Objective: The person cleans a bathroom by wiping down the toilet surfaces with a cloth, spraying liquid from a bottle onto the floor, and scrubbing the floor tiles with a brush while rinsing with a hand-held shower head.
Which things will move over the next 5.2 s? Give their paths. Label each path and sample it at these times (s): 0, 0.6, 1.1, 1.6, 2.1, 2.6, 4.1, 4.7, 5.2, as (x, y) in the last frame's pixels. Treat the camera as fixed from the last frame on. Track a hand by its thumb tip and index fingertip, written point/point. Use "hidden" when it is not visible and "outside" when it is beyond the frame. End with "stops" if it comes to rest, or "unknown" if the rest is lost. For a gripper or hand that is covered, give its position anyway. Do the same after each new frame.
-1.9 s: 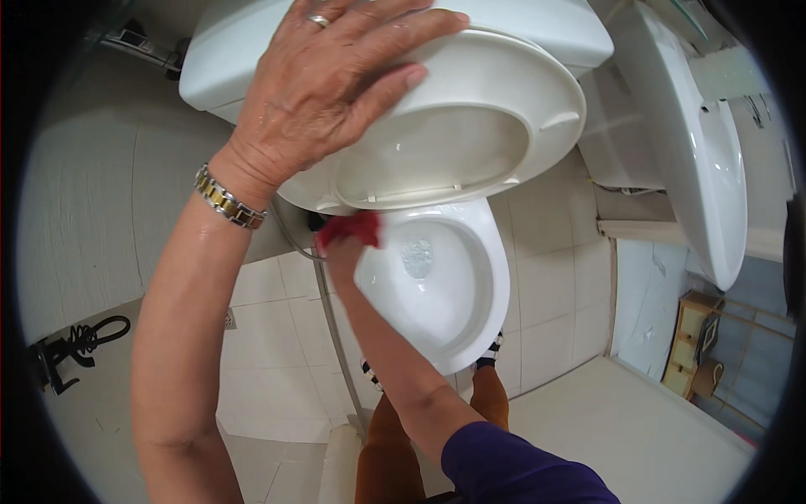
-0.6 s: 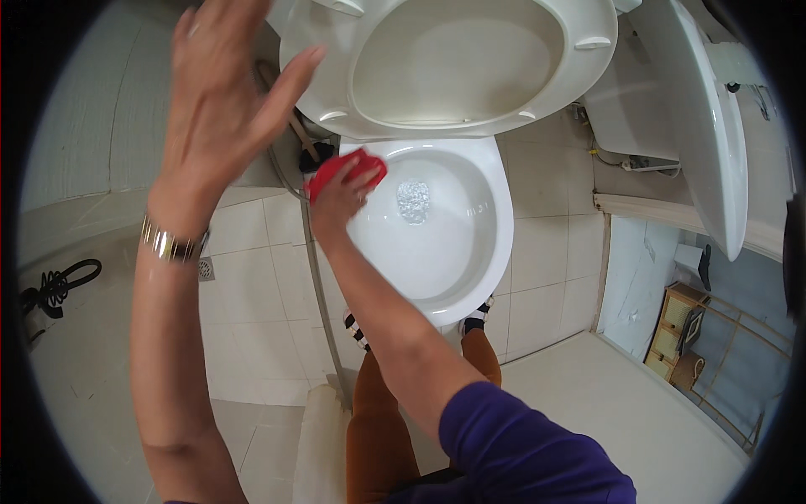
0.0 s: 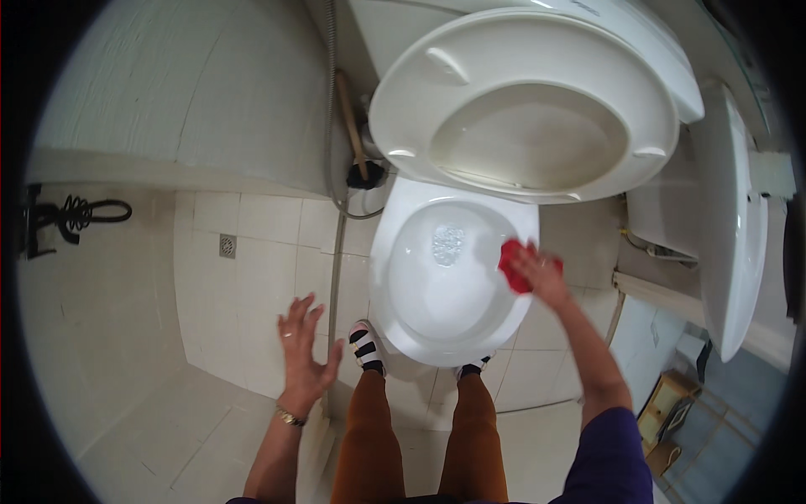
red cloth: (521, 266) (501, 352) (380, 333) (416, 159) (373, 344) (550, 365) (737, 190) stops
chrome hand-held sprayer: hidden hidden hidden hidden outside outside (151, 123) outside outside
left hand: (339, 343)/(325, 305) (433, 364)/(429, 332) (395, 334)/(366, 316) (422, 159)/(400, 131) (368, 323)/(371, 328) (556, 396)/(565, 339) (214, 96)/(212, 102) outside outside
right hand: (530, 278)/(513, 263) (494, 371)/(491, 348) (448, 414)/(454, 393) (465, 421)/(467, 410) (424, 399)/(427, 382) (609, 397)/(613, 347) (782, 287)/(785, 263) outside outside

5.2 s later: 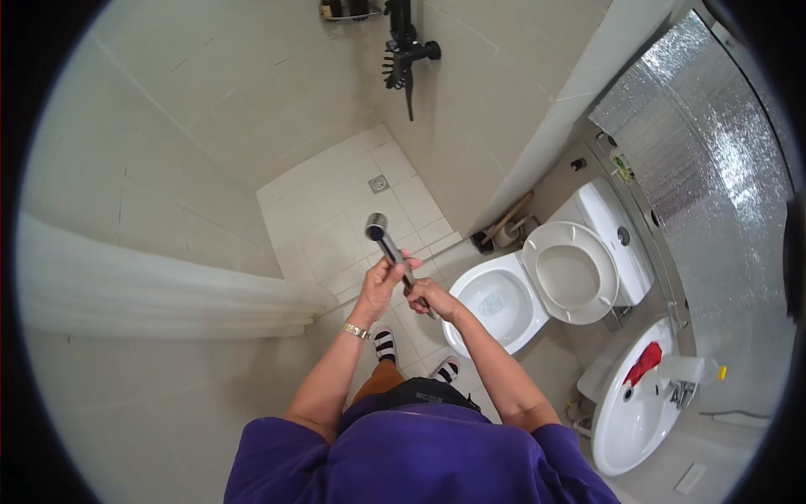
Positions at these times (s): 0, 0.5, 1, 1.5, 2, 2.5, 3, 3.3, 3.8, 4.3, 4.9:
clear plastic bottle with yellow cap: (690, 369) (690, 369) (694, 370) (602, 303) (370, 232) (374, 227) (419, 214) (410, 192) (331, 215) (322, 184) (368, 176)
chrome hand-held sprayer: (392, 253) (329, 233) (348, 233) (366, 270) (327, 258) (302, 254) (306, 251) (319, 247) (311, 263) (300, 252) (309, 232)
left hand: (404, 267)/(410, 255) (334, 227)/(340, 230) (364, 243)/(365, 238) (368, 269)/(376, 266) (328, 256)/(341, 256) (306, 253)/(320, 252) (308, 250)/(324, 249) (319, 248)/(333, 248) (312, 264)/(328, 264) (301, 257)/(314, 253) (309, 233)/(323, 228)
right hand: (414, 296)/(416, 301) (608, 359)/(621, 360) (687, 356)/(690, 382) (596, 325)/(618, 297) (359, 237)/(373, 220) (357, 225)/(374, 218) (404, 202)/(420, 209) (391, 189)/(410, 190) (325, 220)/(331, 202) (305, 185)/(320, 185) (354, 167)/(365, 174)

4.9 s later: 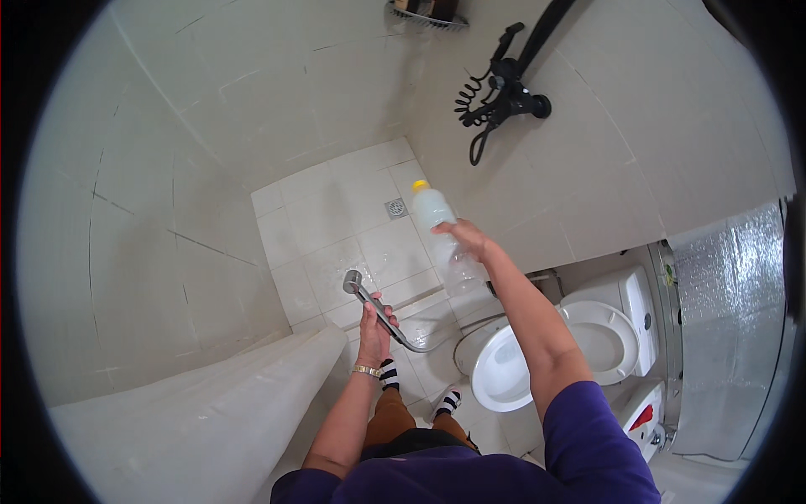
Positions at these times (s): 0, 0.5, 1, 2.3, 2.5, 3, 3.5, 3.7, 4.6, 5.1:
clear plastic bottle with yellow cap: (445, 237) (438, 255) (640, 433) (674, 417) (674, 417) hidden hidden hidden hidden hidden
chrome hand-held sprayer: (370, 304) (347, 298) (373, 277) (426, 325) (363, 306) (429, 270) (336, 306) (318, 317) (334, 256) (315, 267)
white toilet brush: (535, 278) (535, 278) (535, 278) (535, 278) (535, 278) (540, 283) (545, 289) (548, 291) (420, 234) (421, 196)
left hand: (367, 304)/(381, 294) (358, 303)/(368, 302) (377, 267)/(378, 270) (424, 318)/(424, 319) (368, 302)/(372, 306) (429, 271)/(429, 279) (338, 301)/(344, 307) (314, 312)/(323, 318) (335, 256)/(342, 257) (315, 270)/(322, 267)
right hand: (435, 228)/(437, 231) (444, 307)/(469, 279) (631, 428)/(645, 433) (560, 345)/(558, 341) (552, 317)/(552, 318) (559, 283)/(562, 276) (565, 290)/(564, 282) (564, 302)/(566, 298) (406, 271)/(407, 263) (411, 221)/(418, 215)

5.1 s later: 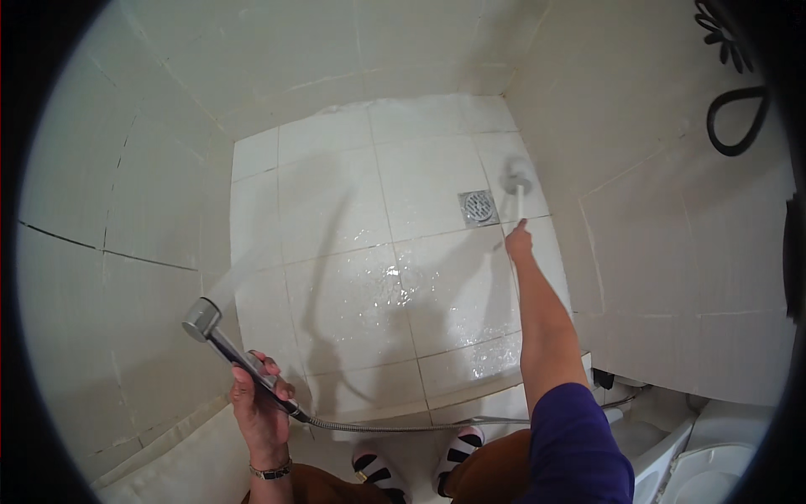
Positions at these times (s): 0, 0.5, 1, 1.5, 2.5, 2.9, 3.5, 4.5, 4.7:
chrome hand-held sprayer: (238, 359) (303, 330) (312, 321) (325, 321) (323, 323) (232, 390) (250, 414) (238, 384) (237, 368)
white toilet brush: (519, 193) (430, 232) (360, 313) (562, 241) (356, 333) (278, 260) (311, 341) (294, 364) (307, 196)
round metal drain cover: (477, 207) (477, 207) (477, 207) (524, 198) (532, 347) stops
left hand: (233, 371)/(261, 356) (291, 336)/(316, 338) (304, 327)/(327, 327) (316, 326)/(340, 326) (323, 333)/(338, 341) (225, 393)/(245, 385) (240, 412)/(257, 412) (229, 375)/(248, 373) (233, 363)/(251, 359)
right hand: (497, 236)/(510, 226) (456, 289)/(461, 270) (415, 345)/(395, 322) (548, 287)/(562, 277) (399, 374)/(394, 345) (322, 291)/(311, 270) (374, 353)/(349, 338) (354, 333)/(325, 332) (348, 239)/(334, 216)

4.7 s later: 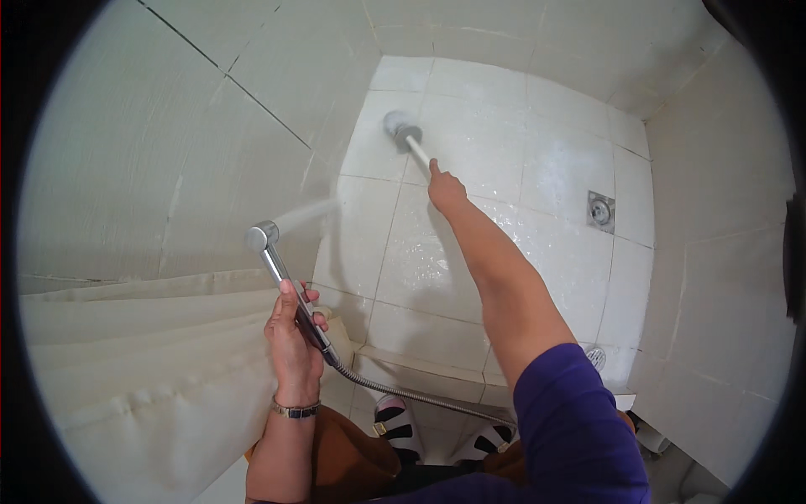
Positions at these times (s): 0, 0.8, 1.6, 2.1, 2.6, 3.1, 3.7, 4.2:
chrome hand-held sprayer: (290, 290) (335, 259) (366, 246) (487, 240) (575, 329) (582, 322) (485, 324) (548, 289)
white toilet brush: (411, 140) (432, 353) (442, 310) (554, 294) (490, 385) (637, 399) (581, 399) (635, 231)
left hand: (289, 282)/(310, 285) (327, 251)/(347, 248) (356, 252)/(381, 247) (486, 246)/(493, 268) (583, 332)/(559, 345) (587, 326)/(569, 338) (485, 332)/(481, 341) (542, 309)/(528, 316)
right hand: (442, 196)/(434, 167) (504, 359)/(482, 341) (506, 337)/(487, 315) (556, 378)/(570, 349) (534, 431)/(531, 412) (641, 433)/(640, 428) (590, 459)/(601, 438) (627, 291)/(640, 274)

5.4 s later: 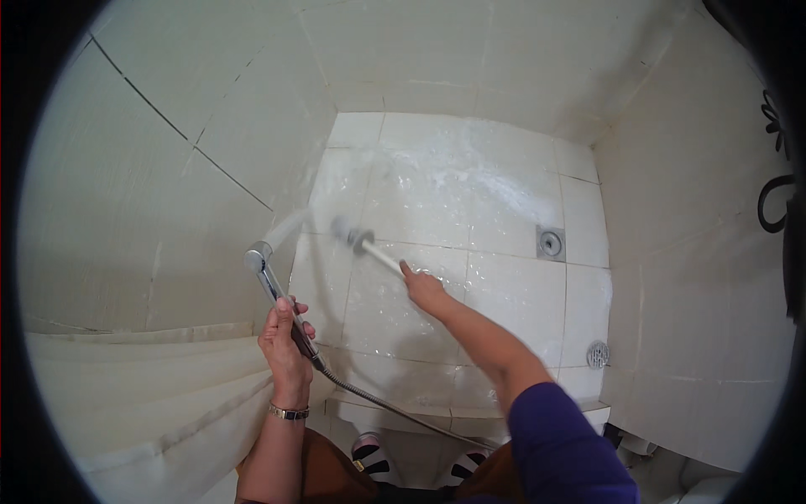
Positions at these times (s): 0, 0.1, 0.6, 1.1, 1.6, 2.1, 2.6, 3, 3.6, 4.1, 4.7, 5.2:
chrome hand-held sprayer: (280, 304) (280, 304) (297, 319) (336, 310) (282, 294) (322, 300) (339, 304) (350, 360) (345, 378) (363, 383) (402, 342) (530, 498)
white toilet brush: (364, 243) (364, 240) (356, 228) (482, 217) (381, 239) (402, 249) (354, 283) (478, 401) (513, 413) (450, 395) (494, 393) (604, 499)
left hand: (278, 306)/(294, 308) (275, 309)/(291, 309) (292, 325)/(306, 321) (330, 314)/(349, 318) (275, 299)/(293, 290) (305, 315)/(338, 297) (329, 309)/(349, 312) (357, 361)/(362, 372) (359, 386)/(364, 393) (359, 395)/(364, 401) (398, 354)/(402, 359) outside/(515, 500)
right hand: (410, 293)/(399, 269) (399, 302)/(388, 276) (390, 283)/(382, 257) (483, 288)/(486, 259) (412, 299)/(397, 272) (417, 322)/(411, 290) (381, 346)/(372, 317) (539, 431)/(523, 409) (531, 460)/(534, 438) (461, 467)/(469, 436) (491, 452)/(497, 430) outside

